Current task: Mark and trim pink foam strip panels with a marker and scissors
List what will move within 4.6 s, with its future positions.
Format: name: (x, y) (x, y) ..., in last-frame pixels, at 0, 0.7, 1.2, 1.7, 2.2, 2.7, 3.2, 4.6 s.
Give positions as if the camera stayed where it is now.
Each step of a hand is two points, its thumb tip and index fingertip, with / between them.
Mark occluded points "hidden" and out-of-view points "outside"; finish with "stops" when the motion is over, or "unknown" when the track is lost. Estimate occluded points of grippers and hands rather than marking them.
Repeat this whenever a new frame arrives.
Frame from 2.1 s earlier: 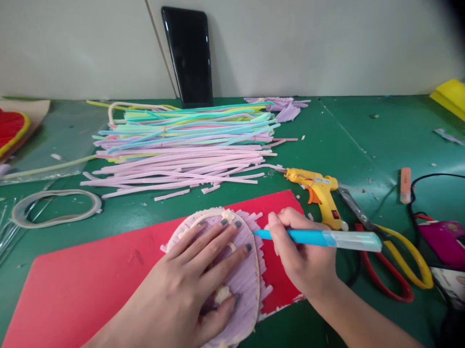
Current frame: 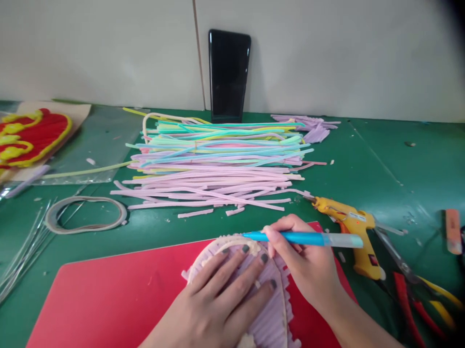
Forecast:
blue marker with clear cap: (303, 238) (313, 235) (328, 248) (330, 246) (307, 240) (333, 251) (335, 267) (289, 224)
right hand: (267, 229)/(272, 246) (276, 222)/(284, 246) (282, 230)/(293, 257) (288, 228)/(298, 257) (273, 229)/(279, 251) (285, 230)/(296, 259) (286, 242)/(294, 267) (259, 217)/(263, 233)

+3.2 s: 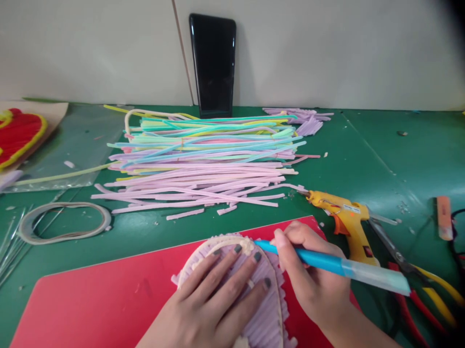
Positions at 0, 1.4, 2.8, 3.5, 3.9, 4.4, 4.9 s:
blue marker with clear cap: (328, 264) (281, 221) (292, 228) (303, 227) (333, 235) (179, 258) (234, 234)
left hand: (251, 338)/(266, 284) (253, 341)/(268, 287) (243, 317)/(266, 287) (252, 345)/(267, 287) outside/(277, 305) (282, 324)/(251, 262) outside/(242, 303)
right hand: (279, 239)/(288, 265) (250, 215)/(255, 232) (256, 222)/(264, 241) (262, 215)/(267, 230) (272, 216)/(278, 224) unknown

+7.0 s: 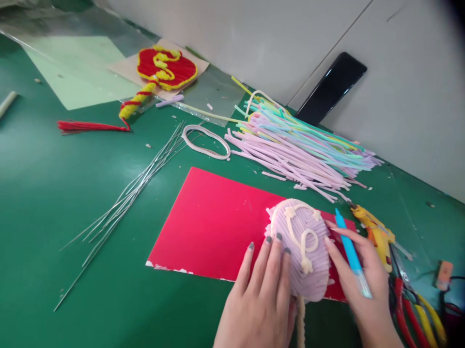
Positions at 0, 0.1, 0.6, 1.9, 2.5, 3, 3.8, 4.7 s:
blue marker with clear cap: (352, 253) (352, 253) (382, 261) (364, 260) (369, 262) (381, 261) (370, 257) (365, 254)
round pink fan with cream trim and handle: (301, 249) (300, 248) (304, 248) (299, 243) (298, 245) (298, 244) (297, 243) (293, 242)
left hand: (296, 296)/(288, 254) (298, 298)/(290, 255) (260, 260)/(282, 238) (274, 260)/(285, 239) (271, 261)/(286, 239) (272, 263)/(284, 240) (273, 263)/(282, 240) (254, 254)/(259, 222)
right hand: (327, 240)/(332, 230) (328, 240)/(333, 230) (356, 241)/(357, 234) (344, 247)/(345, 240) (353, 245)/(343, 237) (372, 244)/(353, 235) (348, 246)/(346, 239) (345, 246)/(344, 236)

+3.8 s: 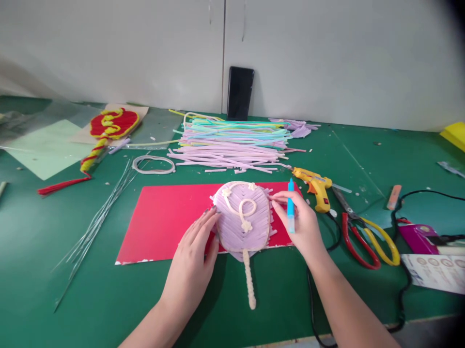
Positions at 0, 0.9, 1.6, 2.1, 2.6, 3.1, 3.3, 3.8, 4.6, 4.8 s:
blue marker with clear cap: (291, 205) (287, 204) (297, 201) (265, 153) (211, 166) (214, 165) (211, 171) (220, 160) (216, 169) (218, 152)
left hand: (215, 236)/(220, 217) (200, 234)/(204, 211) (227, 226)/(225, 196) (268, 222)/(253, 191) (265, 219)/(256, 193) (265, 219)/(257, 195) (265, 219)/(257, 196) (265, 218)/(256, 194) stops
right hand: (273, 203)/(274, 199) (271, 204)/(273, 197) (277, 194)/(280, 190) (244, 142)/(241, 159) (197, 165)/(210, 179) (201, 165)/(212, 179) (199, 168)/(211, 181) (207, 162)/(207, 168) (207, 169)/(204, 171) (206, 159)/(211, 171)

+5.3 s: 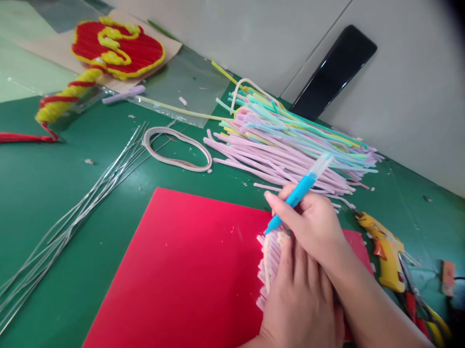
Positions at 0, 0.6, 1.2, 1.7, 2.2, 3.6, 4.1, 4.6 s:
blue marker with clear cap: (299, 193) (292, 196) (312, 186) (289, 195) (295, 190) (303, 186) (273, 223) (271, 230)
left hand: (344, 295)/(332, 248) (343, 296)/(331, 249) (342, 293)/(329, 248) (342, 294)/(329, 245) (344, 294)/(329, 247) (344, 296)/(329, 249) (335, 295)/(324, 258) (331, 295)/(324, 261)
right hand: (265, 198)/(282, 220) (263, 198)/(280, 220) (280, 182)/(288, 205) (264, 199)/(274, 215) (267, 193)/(278, 212) (272, 193)/(282, 213) (247, 240)/(268, 255) (246, 244)/(270, 258)

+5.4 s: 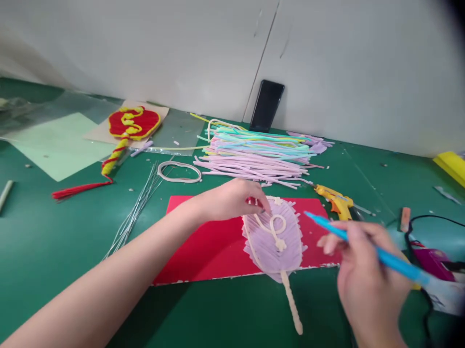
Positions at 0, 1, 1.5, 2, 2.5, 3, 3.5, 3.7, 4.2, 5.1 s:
blue marker with clear cap: hidden (249, 183) (239, 209) (240, 205) (240, 202) (236, 206) (245, 192) (240, 208) (238, 206) (250, 185)
left hand: (261, 210)/(271, 217) (293, 221)/(276, 200) (286, 226)/(276, 207) (286, 224)/(276, 207) (287, 222)/(277, 204) (284, 223)/(276, 208) (289, 219)/(277, 199) (287, 223)/(278, 205) (286, 223)/(277, 203) (293, 220)/(275, 198)

